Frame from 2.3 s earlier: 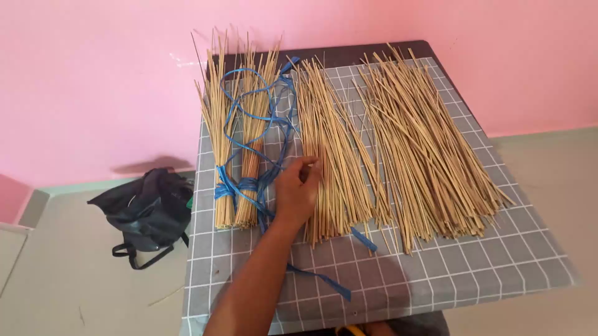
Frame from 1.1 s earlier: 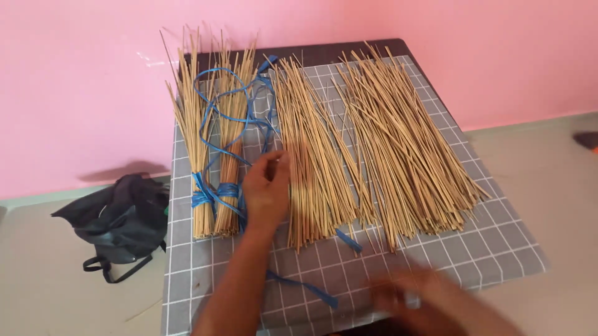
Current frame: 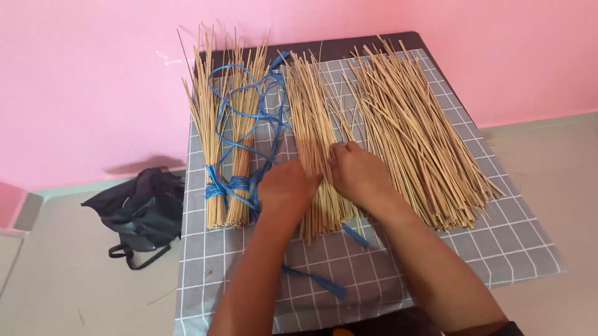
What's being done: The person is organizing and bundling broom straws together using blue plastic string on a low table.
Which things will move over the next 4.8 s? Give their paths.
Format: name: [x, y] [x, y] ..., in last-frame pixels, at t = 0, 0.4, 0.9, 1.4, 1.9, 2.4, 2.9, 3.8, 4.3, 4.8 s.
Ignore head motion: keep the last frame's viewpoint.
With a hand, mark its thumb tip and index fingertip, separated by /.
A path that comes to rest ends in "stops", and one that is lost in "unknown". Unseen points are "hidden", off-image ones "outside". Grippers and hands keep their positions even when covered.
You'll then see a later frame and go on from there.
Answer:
bunch of loose broom straws: [313, 145] [315, 148] [288, 145] [297, 130] [298, 128] [270, 131] [281, 135] [274, 133] [281, 133] [301, 131]
left hand: [318, 176]/[297, 181] [308, 162]/[297, 175] [291, 158]/[301, 160] [305, 153]/[312, 154] [303, 153]/[310, 154] [285, 149]/[296, 148] [295, 155]/[309, 158] [289, 153]/[298, 150] [303, 157]/[306, 156] [310, 166]/[318, 161]
right hand: [333, 161]/[337, 153] [341, 161]/[343, 156] [348, 148]/[348, 143] [324, 171]/[341, 179] [320, 170]/[328, 174] [328, 167]/[339, 172] [343, 162]/[353, 172] [331, 161]/[341, 169] [341, 158]/[345, 168] [322, 166]/[325, 176]

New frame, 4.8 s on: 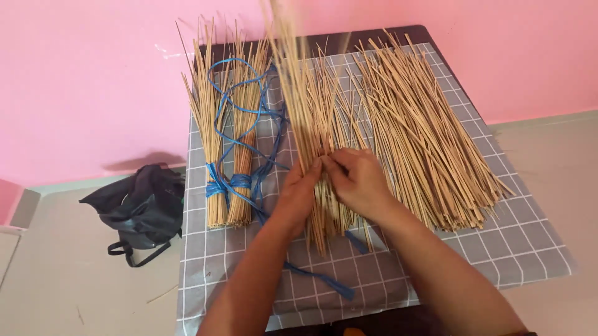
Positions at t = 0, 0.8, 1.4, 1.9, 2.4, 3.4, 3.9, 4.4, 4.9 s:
bunch of loose broom straws: [303, 126] [289, 135] [300, 129] [296, 136] [279, 131] [285, 137] [282, 136] [305, 139] [295, 143]
left hand: [313, 161]/[321, 156] [299, 155]/[313, 149] [305, 150]/[318, 160] [310, 153]/[314, 157] [292, 146]/[303, 154] [300, 154]/[306, 154] [298, 153]/[306, 160] [315, 159]/[320, 161] [300, 155]/[314, 158]
right hand: [325, 162]/[329, 173] [337, 166]/[350, 175] [317, 172]/[320, 177] [323, 168]/[319, 141] [330, 172]/[344, 180] [333, 162]/[341, 168] [340, 163]/[349, 172] [334, 155]/[335, 162] [335, 173]/[345, 181]

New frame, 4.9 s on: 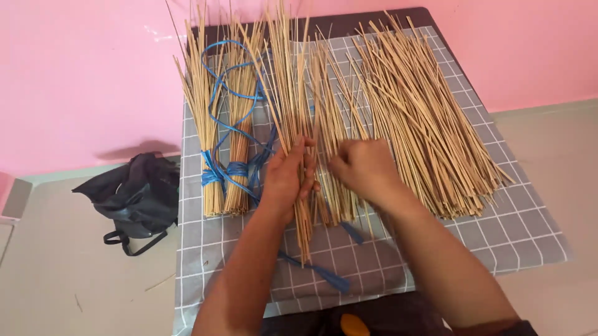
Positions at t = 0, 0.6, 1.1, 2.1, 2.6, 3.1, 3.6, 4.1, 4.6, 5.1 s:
bunch of loose broom straws: [292, 129] [300, 127] [265, 110] [288, 92] [302, 73] [296, 80] [267, 96] [276, 94] [320, 104] [291, 107]
left hand: [297, 142]/[312, 145] [308, 144]/[318, 149] [291, 129]/[298, 127] [300, 129]/[295, 123] [307, 146]/[289, 119] [294, 142]/[285, 124] [269, 132]/[294, 139] [287, 126]/[301, 148] [327, 153]/[332, 153] [308, 147]/[314, 144]
right hand: [333, 161]/[343, 169] [319, 154]/[322, 157] [329, 139]/[323, 130] [316, 143]/[320, 115] [257, 104]/[255, 95] [247, 121]/[260, 79] [331, 152]/[344, 152] [356, 137]/[357, 145] [332, 134]/[330, 137] [334, 163]/[346, 165]

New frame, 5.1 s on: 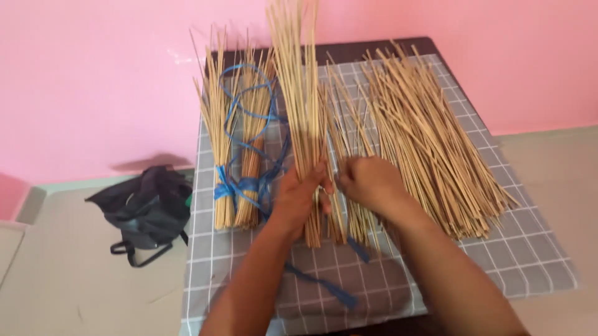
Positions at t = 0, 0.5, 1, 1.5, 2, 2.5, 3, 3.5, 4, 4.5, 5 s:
bunch of loose broom straws: [303, 126] [292, 122] [318, 131] [312, 127] [305, 131] [309, 130] [310, 134] [155, 159] [204, 141] [265, 119] [293, 124]
left hand: [318, 164]/[324, 161] [316, 160]/[323, 165] [334, 172]/[336, 172] [326, 171]/[332, 176] [321, 177]/[324, 169] [316, 172]/[319, 159] [325, 168]/[330, 172] [196, 145]/[211, 144] [262, 148]/[281, 155] [296, 154]/[307, 156] [307, 156]/[319, 175]
right hand: [342, 178]/[353, 181] [362, 152]/[364, 161] [337, 163]/[342, 171] [333, 172]/[337, 173] [341, 160]/[340, 167] [320, 163]/[328, 160] [327, 160]/[326, 151] [335, 169]/[303, 164] [342, 165]/[313, 156] [349, 161]/[360, 165] [354, 159]/[358, 162]

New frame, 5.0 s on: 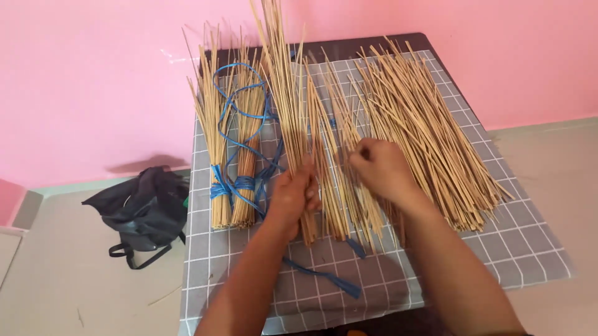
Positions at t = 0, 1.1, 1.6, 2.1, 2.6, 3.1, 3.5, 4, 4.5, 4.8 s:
bunch of loose broom straws: [291, 126] [279, 129] [273, 127] [284, 131] [296, 134] [293, 132] [288, 135] [288, 137] [283, 137] [275, 137]
left hand: [305, 157]/[316, 176] [302, 160]/[311, 160] [300, 160]/[308, 168] [313, 166]/[316, 169] [321, 181]/[319, 171] [324, 184]/[321, 172] [316, 172]/[318, 165] [309, 170]/[315, 169] [302, 164]/[313, 163] [302, 161]/[312, 167]
right hand: [351, 160]/[355, 163] [332, 173]/[342, 179] [355, 151]/[354, 158] [324, 171]/[323, 175] [319, 174]/[323, 166] [322, 167]/[323, 153] [342, 149]/[373, 106] [345, 164]/[353, 166] [355, 167]/[358, 167] [367, 137]/[365, 140]

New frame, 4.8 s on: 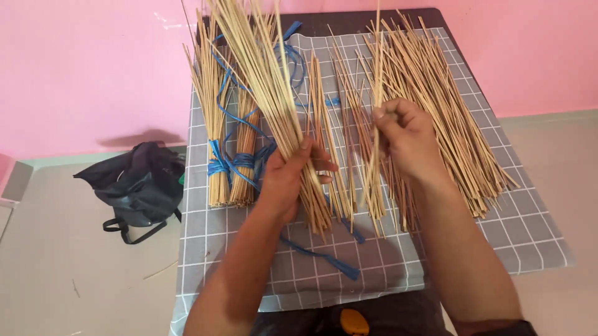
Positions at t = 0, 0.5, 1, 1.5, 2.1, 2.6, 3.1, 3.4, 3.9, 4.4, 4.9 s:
bunch of loose broom straws: [278, 112] [305, 112] [269, 108] [279, 111] [293, 106] [296, 112] [292, 111] [291, 115] [289, 110] [304, 114] [288, 118]
left hand: [306, 140]/[316, 147] [321, 151]/[332, 148] [313, 151]/[320, 144] [315, 151]/[322, 144] [315, 151]/[325, 142] [323, 153]/[325, 152] [322, 148]/[326, 155] [322, 148]/[324, 155] [319, 148]/[321, 154] [324, 153]/[326, 151] [309, 149]/[312, 144]
right hand: [377, 116]/[374, 119] [330, 148]/[333, 140] [338, 168]/[351, 173] [361, 131]/[357, 137] [346, 126]/[350, 134] [340, 154]/[353, 154] [332, 157]/[343, 152] [338, 154]/[350, 152] [343, 154]/[353, 157] [331, 144]/[327, 140] [340, 166]/[339, 163]

